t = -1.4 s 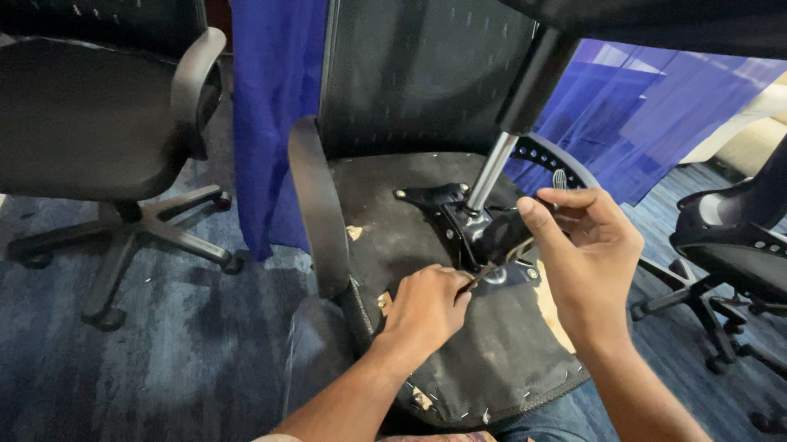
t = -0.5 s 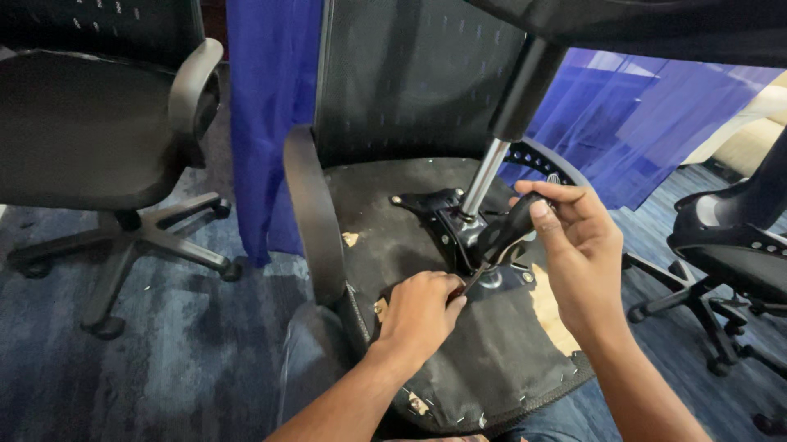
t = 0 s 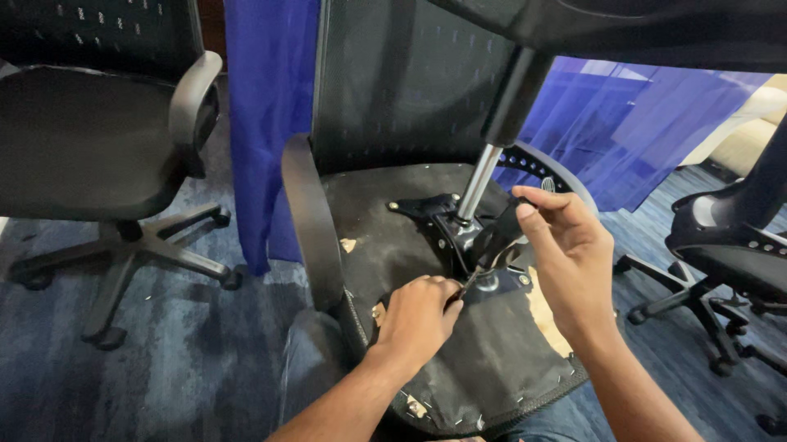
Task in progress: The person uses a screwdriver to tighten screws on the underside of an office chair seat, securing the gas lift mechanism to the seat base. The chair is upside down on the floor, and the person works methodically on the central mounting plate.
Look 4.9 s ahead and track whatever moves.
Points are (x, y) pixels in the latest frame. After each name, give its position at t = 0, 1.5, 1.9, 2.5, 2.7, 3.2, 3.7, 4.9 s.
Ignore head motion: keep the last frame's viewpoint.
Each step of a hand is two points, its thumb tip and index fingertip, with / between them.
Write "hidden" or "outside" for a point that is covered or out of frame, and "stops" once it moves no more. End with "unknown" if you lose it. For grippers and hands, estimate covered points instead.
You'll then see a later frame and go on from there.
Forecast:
right hand: (524, 209)/(522, 196) (515, 217)/(522, 203) (506, 220)/(507, 200) (527, 212)/(519, 202) (520, 212)/(522, 206) (515, 216)/(520, 203) (518, 213)/(520, 204) (526, 214)/(530, 210)

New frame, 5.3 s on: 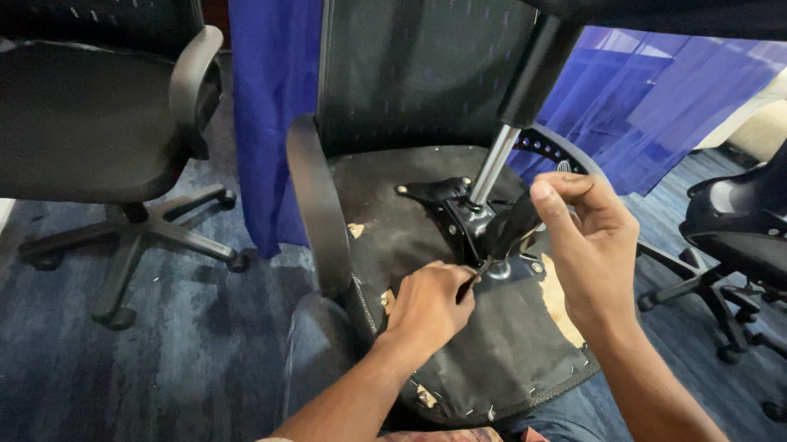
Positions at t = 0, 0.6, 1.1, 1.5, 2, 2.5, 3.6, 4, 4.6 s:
right hand: (542, 191)/(543, 191) (518, 191)/(543, 192) (535, 189)/(539, 176) (542, 195)/(539, 185) (536, 191)/(534, 183) (533, 184)/(530, 183) (545, 179)/(539, 169) (531, 183)/(533, 176) (532, 186)/(529, 176)

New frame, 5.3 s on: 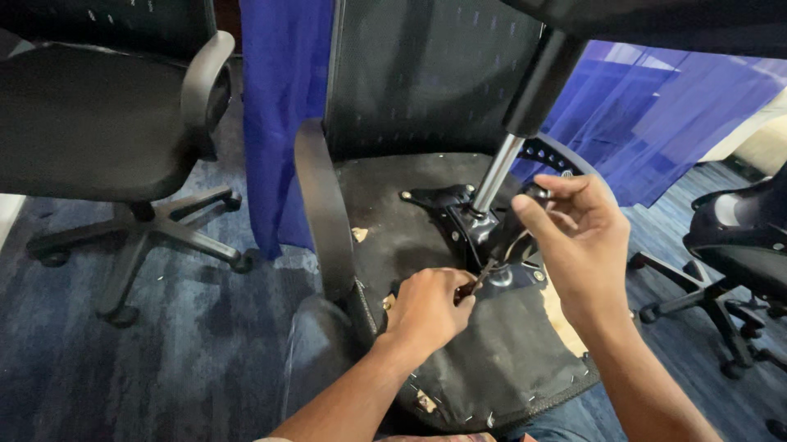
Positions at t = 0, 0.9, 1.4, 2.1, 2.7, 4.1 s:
left hand: (473, 298)/(474, 283) (470, 298)/(474, 283) (471, 299)/(471, 282) (464, 292)/(462, 288) (463, 287)/(458, 286) (466, 285)/(464, 281)
right hand: (523, 201)/(539, 185) (531, 197)/(560, 202) (544, 192)/(551, 190) (527, 199)/(541, 186) (519, 200)/(529, 191) (517, 202)/(525, 186)

